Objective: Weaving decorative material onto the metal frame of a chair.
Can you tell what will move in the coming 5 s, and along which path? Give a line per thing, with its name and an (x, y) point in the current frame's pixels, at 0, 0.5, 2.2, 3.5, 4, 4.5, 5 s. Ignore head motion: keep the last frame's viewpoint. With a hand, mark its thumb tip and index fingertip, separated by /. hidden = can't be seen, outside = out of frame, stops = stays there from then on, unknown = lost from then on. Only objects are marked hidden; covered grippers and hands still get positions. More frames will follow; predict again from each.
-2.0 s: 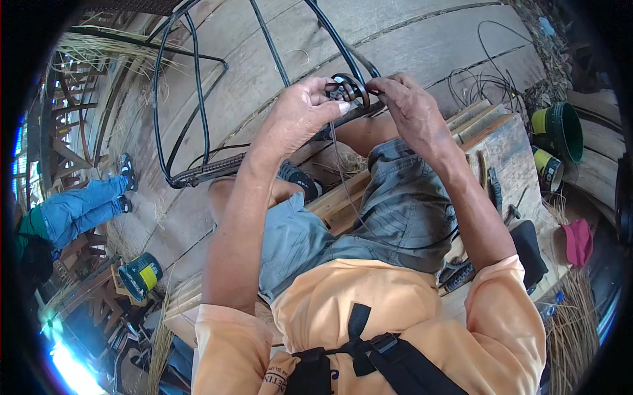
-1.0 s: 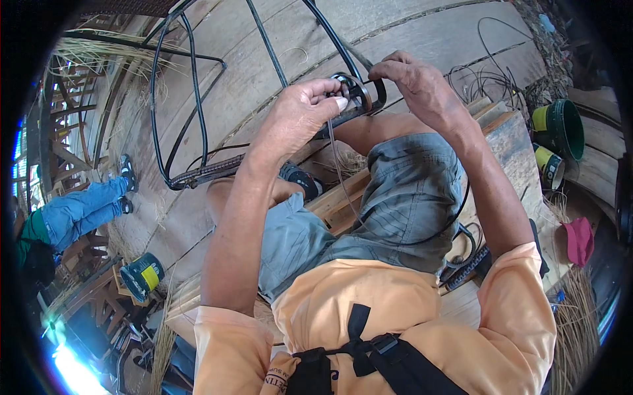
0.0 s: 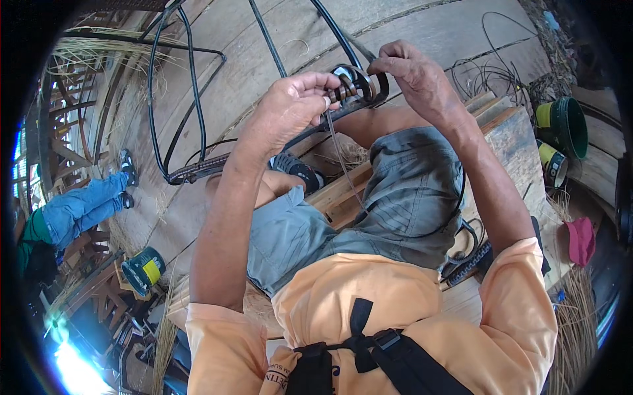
long brown weaving strip: (364, 77) (373, 78) (376, 72) (366, 84) stops
right hand: (392, 72)/(371, 66) (403, 76)/(390, 68) (415, 60)/(396, 54) (402, 79)/(377, 75) (398, 85)/(376, 75) (385, 89)/(373, 77) (382, 88)/(380, 79)

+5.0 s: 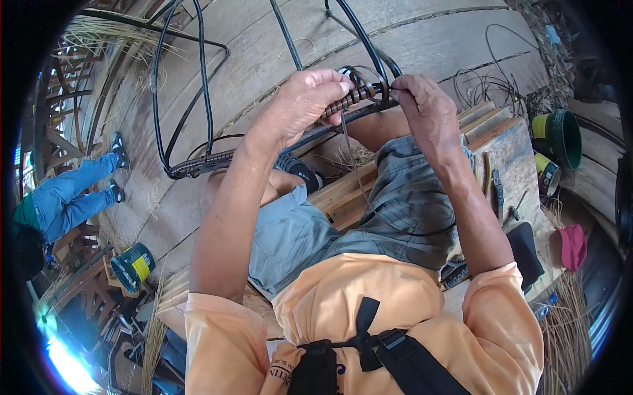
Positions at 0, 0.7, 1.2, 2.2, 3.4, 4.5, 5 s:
metal chair frame with woven backrest: (288, 36) (266, 8) (262, 1) outside outside stops
long brown weaving strip: (384, 88) (424, 101) (422, 98) (275, 156) (407, 142) (408, 171) (417, 186)
left hand: (346, 89)/(353, 91) (343, 93)/(353, 91) (314, 48)/(352, 86) (345, 93)/(354, 90) (355, 88)/(357, 92) (292, 102)/(299, 97) (377, 86)/(361, 83)
right hand: (400, 93)/(398, 84) (377, 124)/(375, 117) (352, 108)/(345, 95) (356, 167)/(353, 157) (467, 176)/(448, 160) (449, 188)/(437, 196) (488, 205)/(465, 207)

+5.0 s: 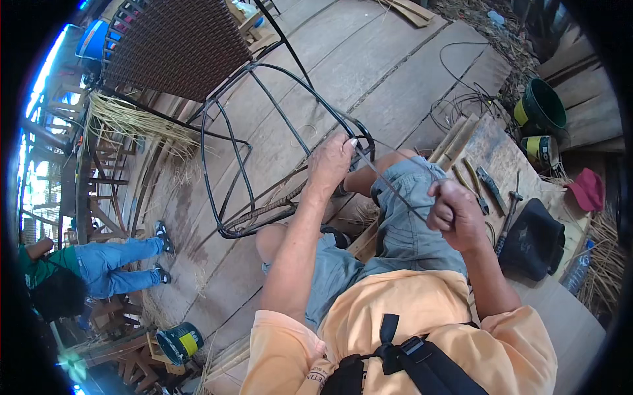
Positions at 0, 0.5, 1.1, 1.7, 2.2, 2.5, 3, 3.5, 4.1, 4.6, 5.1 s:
metal chair frame with woven backrest: (267, 97) (269, 93) (267, 93) (269, 91) (274, 93) (274, 94) (275, 95) (276, 90) (274, 96) (277, 93) (278, 90)
long brown weaving strip: (401, 197) (416, 188) (372, 104) (361, 114) (359, 114) (363, 114) (367, 122) (352, 67) (370, 124) (354, 89) (381, 121)
left hand: (354, 142)/(345, 144) (351, 139)/(347, 149) (325, 144)/(317, 152) (354, 147)/(347, 148) (350, 145)/(342, 148) (338, 157)/(333, 151) (343, 150)/(334, 156) (352, 139)/(347, 141) (354, 138)/(347, 144) (350, 145)/(352, 140) (348, 149)/(348, 140)
right hand: (452, 183)/(435, 193) (387, 180)/(377, 165) (376, 122)/(365, 123) (367, 134)/(357, 135) (367, 135)/(358, 139) (369, 135)/(358, 137) (375, 140)/(366, 147) (321, 78)/(319, 91) (380, 114)/(378, 120) (353, 107)/(349, 112) (385, 141)/(379, 145)

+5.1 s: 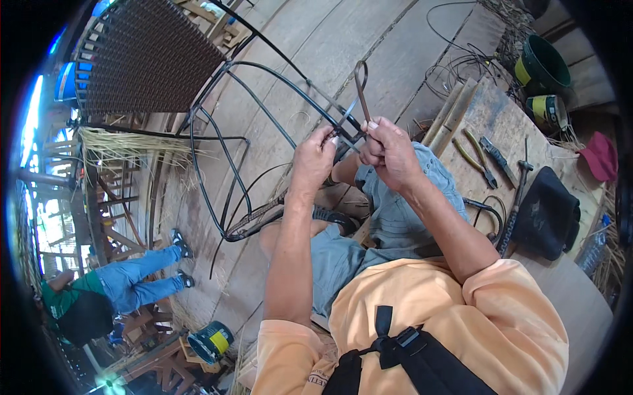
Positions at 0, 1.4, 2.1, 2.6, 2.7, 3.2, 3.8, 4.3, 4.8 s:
long brown weaving strip: (363, 103) (351, 90) (358, 93) (346, 113) (350, 110) (355, 113) (367, 113) (363, 121) (266, 289)
left hand: (333, 137)/(332, 127) (343, 125)/(324, 131) (344, 127)/(325, 135) (340, 130)/(320, 143) (341, 131)/(320, 142) (343, 131)/(324, 143) (346, 129)/(327, 138) (349, 128)/(328, 136) (324, 170)/(313, 152)
right hand: (369, 125)/(363, 130) (286, 178)/(280, 168) (262, 203)/(259, 195) (223, 270)/(215, 264) (239, 245)/(230, 241) (293, 191)/(282, 189) (298, 185)/(285, 180) (250, 261)/(240, 254) (287, 288)/(266, 285)

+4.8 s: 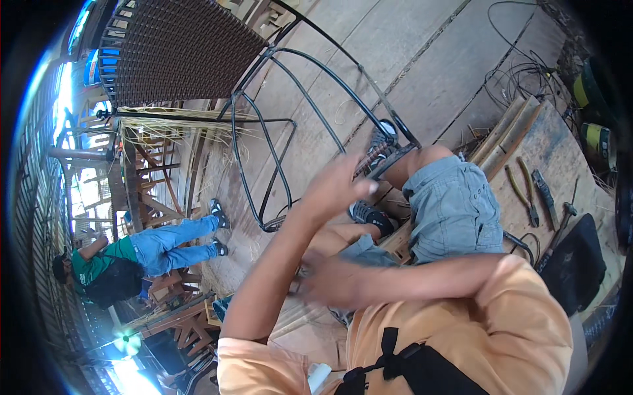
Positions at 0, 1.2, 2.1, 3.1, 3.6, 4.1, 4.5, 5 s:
long brown weaving strip: (297, 281) (334, 266) (321, 204) (321, 204) (331, 268) (339, 290) (339, 290) (281, 191)
metal snips with black loop handles: (518, 244) (518, 244) (518, 244) (453, 258) (457, 256) (466, 239) (441, 202) (417, 173)
left hand: (371, 184)/(362, 161) (333, 179)/(341, 200) (289, 185)/(288, 174) (376, 149)/(376, 141) (355, 164)/(346, 174) (351, 158)/(346, 172) (347, 157)/(345, 174) (240, 210)/(252, 224)
right hand: (316, 292)/(297, 287) (393, 173)/(389, 160) (527, 231)/(533, 224) (466, 277)/(459, 259) (456, 280)/(447, 250) (457, 248)/(452, 241) (429, 221)/(443, 207) (423, 194)/(430, 159)

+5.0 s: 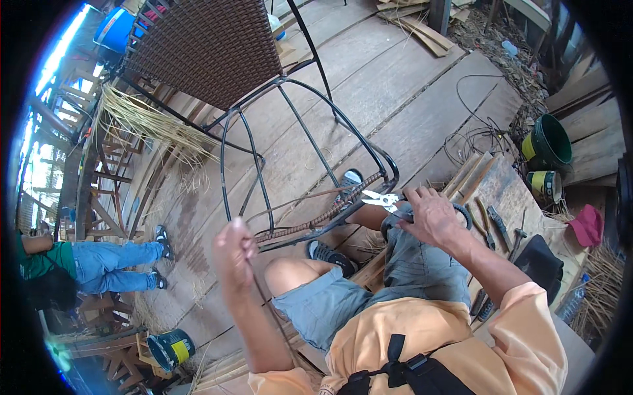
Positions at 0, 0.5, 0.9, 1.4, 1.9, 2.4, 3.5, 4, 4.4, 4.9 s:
long brown weaving strip: (259, 217) (178, 280) (192, 340) (230, 75) (314, 39) (405, 23) (515, 125) hidden hidden hidden
metal snips with black loop handles: (398, 206) (390, 196) (396, 188) (385, 179) (419, 202) (462, 249) (481, 263) (481, 263) (481, 263) hidden
left hand: (235, 220)/(243, 238) (126, 340)/(142, 343) (89, 328)/(101, 340) unknown
right hand: (403, 223)/(409, 194) (391, 210)/(397, 183) (404, 192)/(405, 177) (405, 188)/(402, 178) (425, 216)/(432, 203) (455, 257)/(467, 251) (522, 153)/(516, 153) (471, 147)/(474, 126) (385, 167)/(386, 156) (406, 116)/(406, 112)

